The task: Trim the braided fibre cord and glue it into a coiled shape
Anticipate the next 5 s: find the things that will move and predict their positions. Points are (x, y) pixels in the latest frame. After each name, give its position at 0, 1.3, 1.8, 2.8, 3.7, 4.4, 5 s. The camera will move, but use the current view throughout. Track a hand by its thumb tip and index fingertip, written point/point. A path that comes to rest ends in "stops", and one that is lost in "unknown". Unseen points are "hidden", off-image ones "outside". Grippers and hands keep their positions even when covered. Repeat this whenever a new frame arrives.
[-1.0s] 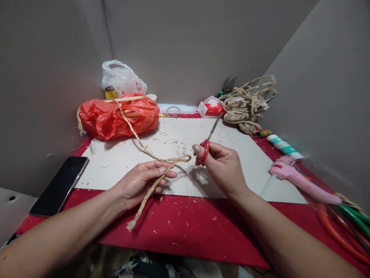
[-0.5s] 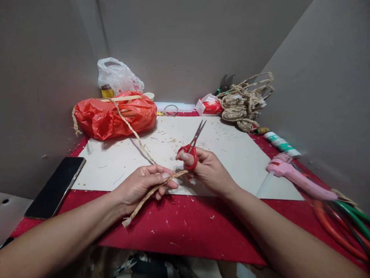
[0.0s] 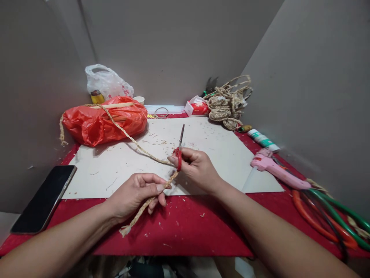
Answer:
small red-handled scissors: (179, 150) (164, 171) (162, 170) (191, 141) (197, 141) (193, 143) (167, 167)
braided fibre cord: (171, 165) (156, 147) (157, 146) (165, 157) (173, 143) (168, 143) (153, 145)
left hand: (166, 185)/(168, 189) (148, 166)/(149, 162) (150, 169)/(151, 158) (162, 179)/(168, 175) (172, 189)/(178, 203) (175, 190)/(174, 191) (149, 166)/(150, 161)
right hand: (168, 158)/(179, 167) (168, 176)/(175, 179) (168, 178)/(176, 177) (189, 139)/(183, 151) (199, 132)/(194, 149) (187, 142)/(178, 152) (167, 176)/(177, 179)

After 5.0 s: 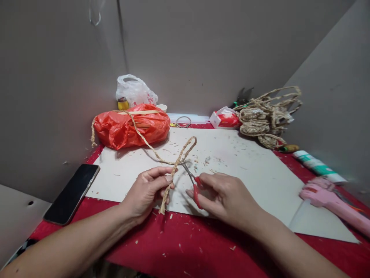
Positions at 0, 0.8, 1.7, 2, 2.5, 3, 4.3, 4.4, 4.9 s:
small red-handled scissors: (193, 181) (189, 183) (216, 158) (209, 166) (209, 165) (190, 184) (188, 181) (187, 180) (221, 157)
braided fibre cord: (180, 155) (182, 156) (193, 161) (192, 162) (195, 163) (182, 158) (178, 153) (180, 154) (191, 165)
left hand: (175, 177)/(176, 172) (177, 178)/(175, 172) (190, 204)/(186, 199) (196, 204)/(195, 202) (197, 205)/(199, 198) (178, 178)/(179, 171) (178, 178)/(176, 167) (178, 179)/(176, 167) (181, 185)/(186, 183)
right hand: (193, 192)/(204, 196) (195, 192)/(205, 196) (205, 163)/(208, 175) (197, 175)/(202, 183) (196, 171)/(201, 181) (197, 195)/(203, 195) (194, 189)/(201, 196) (194, 189)/(201, 196) (208, 160)/(206, 170)

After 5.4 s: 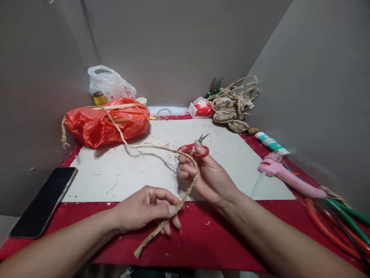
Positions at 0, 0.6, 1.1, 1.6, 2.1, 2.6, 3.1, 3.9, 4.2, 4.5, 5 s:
small red-handled scissors: (195, 146) (199, 147) (201, 145) (200, 145) (199, 148) (207, 145) (206, 144) (196, 150) (198, 147) (196, 150) (196, 151)
braided fibre cord: (179, 152) (183, 147) (189, 142) (190, 145) (189, 149) (192, 144) (195, 144) (187, 152) (191, 150) (189, 152) (191, 156)
left hand: (182, 209)/(184, 210) (184, 210)/(185, 221) (184, 211)/(184, 225) (183, 206)/(185, 218) (186, 209)/(184, 221) (185, 207)/(181, 223) (189, 216)/(188, 241) (189, 209)/(189, 222) (190, 214)/(188, 233) (190, 207)/(188, 210) (190, 210)/(184, 218)
right hand: (194, 142)/(188, 153) (199, 142)/(203, 163) (200, 142)/(194, 155) (202, 139)/(197, 156) (201, 142)/(197, 161) (205, 138)/(205, 160) (207, 136)/(201, 153) (196, 144)/(201, 165) (195, 141)/(195, 159) (195, 144)/(192, 162) (195, 144)/(200, 165)

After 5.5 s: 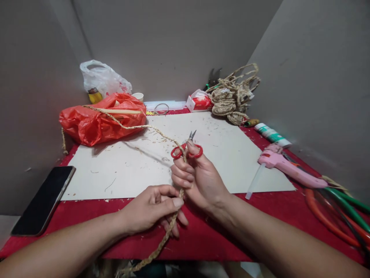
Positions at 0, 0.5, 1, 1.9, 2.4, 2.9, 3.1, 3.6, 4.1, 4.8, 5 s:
small red-handled scissors: (188, 146) (192, 145) (187, 145) (188, 145) (182, 147) (189, 142) (191, 140) (176, 162) (171, 160) (174, 146) (169, 153)
braided fibre cord: (182, 151) (188, 154) (180, 155) (183, 154) (174, 158) (169, 161) (159, 163) (146, 165) (138, 164) (162, 174) (165, 179)
left hand: (186, 201)/(185, 205) (189, 212)/(182, 230) (184, 200)/(181, 208) (193, 219)/(181, 237) (182, 198)/(180, 207) (170, 186)/(174, 180) (162, 179)/(169, 177) (148, 171)/(154, 154) (143, 164)/(147, 167) (159, 186)/(154, 194) (164, 189)/(159, 199)
right hand: (186, 143)/(184, 161) (193, 133)/(200, 162) (188, 140)/(189, 161) (184, 142)/(193, 166) (181, 147)/(177, 159) (186, 141)/(174, 149) (184, 141)/(173, 147) (167, 171)/(173, 172) (168, 169)/(180, 172) (163, 154)/(166, 155) (158, 163)/(162, 161)

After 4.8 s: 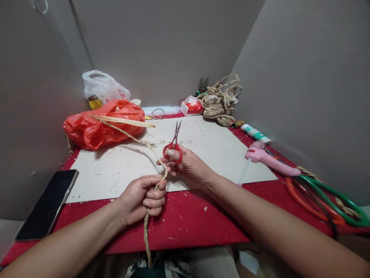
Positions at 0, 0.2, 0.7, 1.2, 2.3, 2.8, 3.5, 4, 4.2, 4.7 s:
small red-handled scissors: (174, 144) (170, 151) (173, 150) (170, 157) (167, 169) (168, 166) (170, 166) (166, 172) stops
braided fibre cord: (165, 170) (168, 175) (168, 172) (149, 162) (152, 161) stops
left hand: (162, 181)/(159, 188) (167, 184)/(163, 193) (173, 184)/(171, 186) (151, 166)/(158, 161) (155, 168)/(161, 162) (156, 168)/(160, 160) (156, 168)/(159, 158) (157, 169)/(158, 158) (161, 172)/(157, 158) (160, 171)/(154, 163)
right hand: (165, 152)/(167, 154) (161, 159)/(163, 159) (162, 159)/(168, 158) (164, 168)/(176, 170) (173, 171)/(178, 173) (173, 174)/(176, 169) (176, 170)/(180, 173) (174, 178)/(178, 172) stops

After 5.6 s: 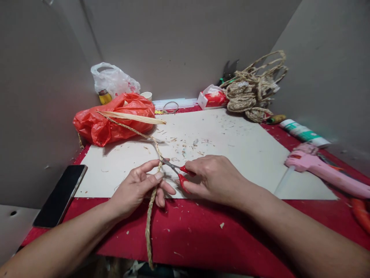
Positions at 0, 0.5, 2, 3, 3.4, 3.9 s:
small red-handled scissors: (177, 171) (187, 162) (182, 175) (181, 170) (180, 172) (178, 174)
left hand: (163, 173)/(166, 163) (166, 181)/(175, 162) (162, 176)/(164, 169) (161, 173)/(161, 167) (163, 174)/(161, 172) (159, 176)/(162, 170)
right hand: (185, 178)/(191, 179) (181, 172)/(198, 180) (188, 183)/(196, 182) (189, 178)/(199, 182) (188, 179)/(197, 176) (188, 183)/(199, 185)

